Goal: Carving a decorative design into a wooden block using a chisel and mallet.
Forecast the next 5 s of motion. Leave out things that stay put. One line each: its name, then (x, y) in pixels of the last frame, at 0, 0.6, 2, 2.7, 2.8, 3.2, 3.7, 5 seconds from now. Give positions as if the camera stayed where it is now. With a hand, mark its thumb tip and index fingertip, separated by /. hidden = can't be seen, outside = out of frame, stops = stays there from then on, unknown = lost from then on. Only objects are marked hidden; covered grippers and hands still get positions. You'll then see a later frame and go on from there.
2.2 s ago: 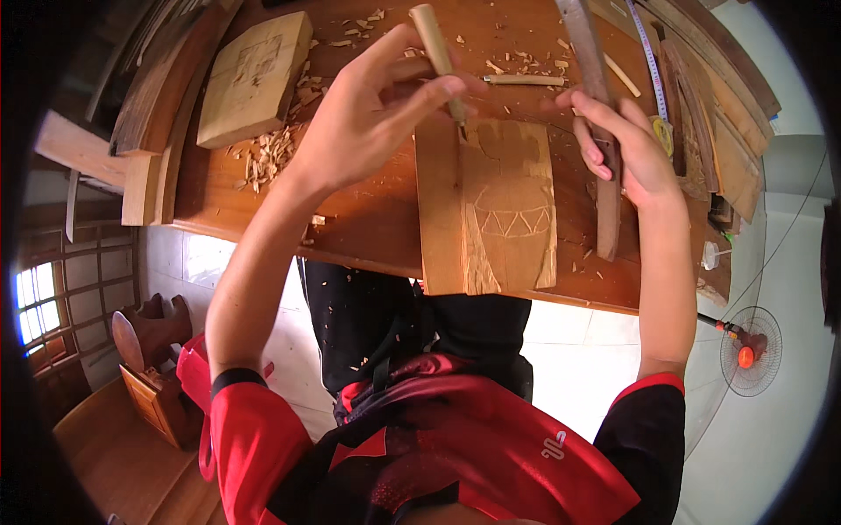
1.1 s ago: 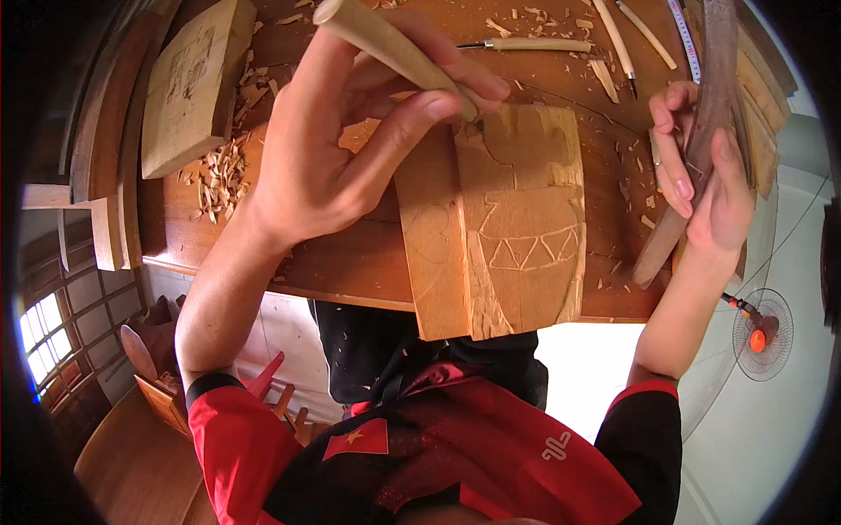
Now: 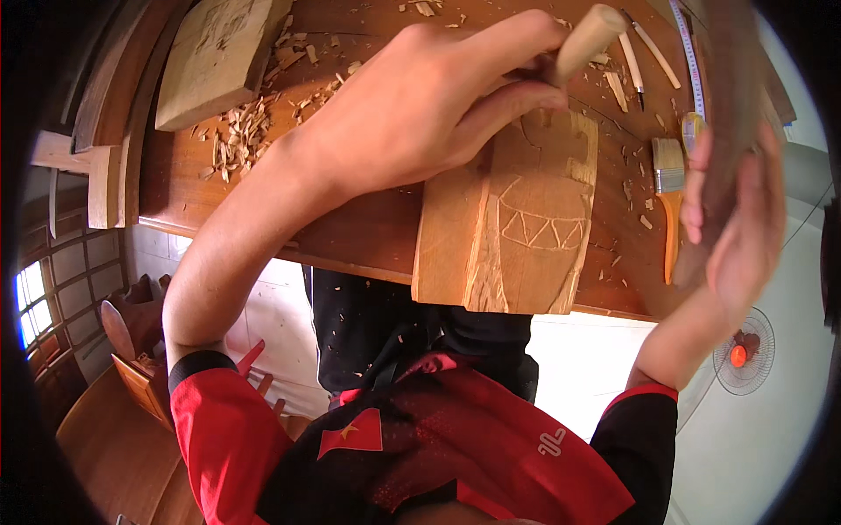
wooden-handled chisel: (573, 55) (609, 76) (592, 43) (599, 81) (601, 92) (618, 112) (603, 90) (617, 117)
dark wooden mallet stick: (729, 118) (785, 164) (711, 99) (702, 100) (696, 105) (701, 73) (747, 88) (747, 123)
left hand: (547, 103)/(540, 64) (576, 104)/(577, 75) (593, 77)/(583, 69) (559, 116)/(575, 86) (571, 125)/(588, 96) (585, 126)/(593, 101) (608, 109)/(593, 94) (588, 121)/(586, 125)
right hand: (757, 164)/(723, 101) (769, 218)/(784, 153) (721, 91)/(718, 65) (714, 91)/(713, 70) (714, 91)/(711, 69) (714, 94)/(708, 68) (752, 156)/(743, 102) (685, 100)/(684, 100)

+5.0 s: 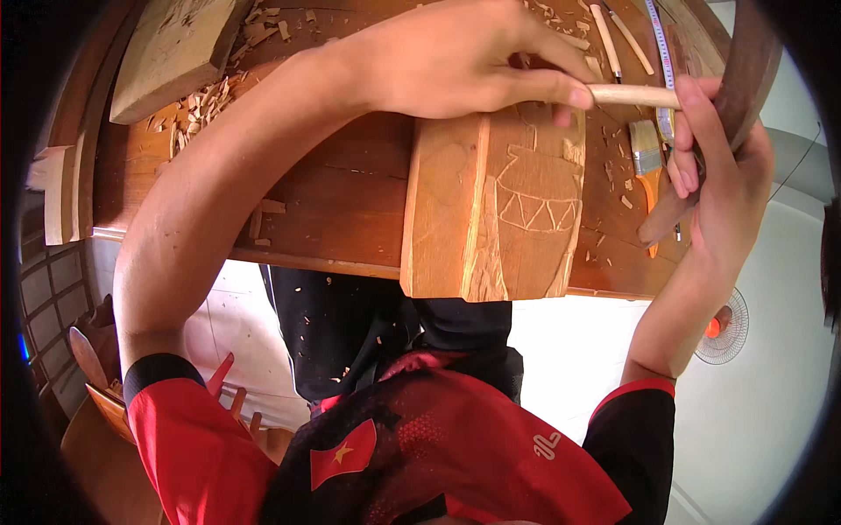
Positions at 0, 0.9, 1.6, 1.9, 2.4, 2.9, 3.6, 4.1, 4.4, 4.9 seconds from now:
wooden-handled chisel: (611, 94) (572, 104) (634, 58) (640, 89) (642, 77) (639, 77) (644, 88) (605, 110) (600, 90) (592, 81)
dark wooden mallet stick: (736, 105) (652, 140) (725, 117) (717, 128) (701, 141) (698, 147) (710, 145) (738, 115) (731, 95) (729, 85)
left hand: (587, 96)/(577, 103) (548, 35)/(540, 45) (471, 93)/(476, 74) (481, 90)/(483, 75) (487, 102)/(491, 86) (487, 100)/(495, 88) (432, 91)/(475, 92) (548, 85)/(561, 84) (553, 106)/(554, 92) (544, 105)/(546, 82)
right hand: (678, 81)/(673, 82) (626, 101)/(616, 110) (707, 91)/(692, 91) (704, 108)/(687, 105) (700, 106)/(681, 93) (698, 104)/(679, 94) (703, 110)/(683, 99) (672, 97)/(674, 115) (646, 49)/(653, 60) outside/(652, 8)

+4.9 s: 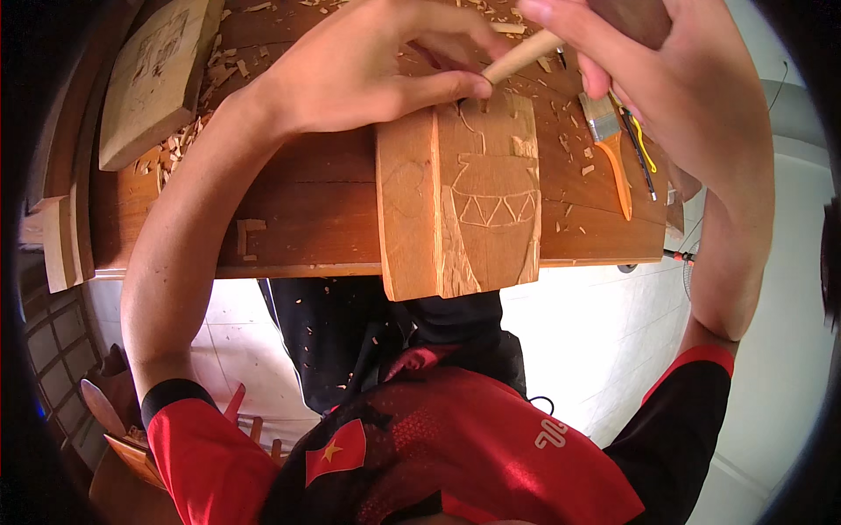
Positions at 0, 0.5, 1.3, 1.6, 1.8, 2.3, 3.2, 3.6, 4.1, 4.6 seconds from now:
wooden-handled chisel: (515, 59) (505, 38) (506, 43) (504, 40) (492, 43) (450, 11) (473, 42) (494, 36) (499, 62) (487, 46)
dark wooden mallet stick: (637, 26) (724, 89) (651, 75) (675, 92) (603, 103) (536, 123) (542, 124) (564, 108) (619, 80) (565, 113)
left hand: (481, 91)/(483, 71) (484, 82)/(485, 65) (483, 83)/(477, 66) (468, 83)/(464, 67) (437, 89)/(449, 68) (447, 49)/(462, 28) (460, 91)/(472, 65) (462, 93)/(462, 69) (464, 101)/(454, 74) (468, 89)/(473, 67)
right hand: outside (713, 26)/(696, 16) (691, 106)/(679, 50) (668, 96)/(652, 41) (577, 144)/(595, 80) (501, 190)/(531, 114) (501, 188)/(536, 111) (571, 139)/(579, 89) (683, 172)/(679, 89) (577, 162)/(571, 119)

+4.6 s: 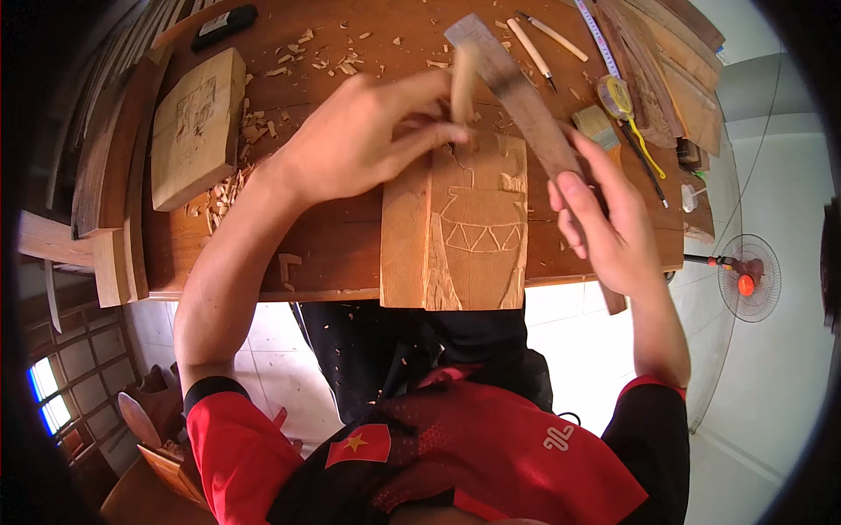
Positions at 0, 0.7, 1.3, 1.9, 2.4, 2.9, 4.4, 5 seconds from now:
wooden-handled chisel: (461, 92) (469, 92) (497, 90) (495, 91) (529, 178) (447, 75) (497, 96) (521, 165)
dark wooden mallet stick: (545, 138) (545, 155) (727, 134) (733, 111) (620, 131) (575, 129) (694, 118) (578, 95)
left hand: (450, 134)/(454, 112) (453, 137)/(450, 115) (472, 136)/(459, 117) (474, 138)/(458, 118) (467, 173)/(478, 152) (452, 111)/(451, 90) (475, 141)/(460, 124) (473, 166)/(481, 146)
right hand: (559, 183)/(555, 142) (546, 208)/(551, 157) (710, 178)/(697, 115) (665, 142)/(663, 106) (624, 159)/(611, 95) (580, 144)/(566, 109) (688, 177)/(675, 133) (585, 113)/(572, 72)

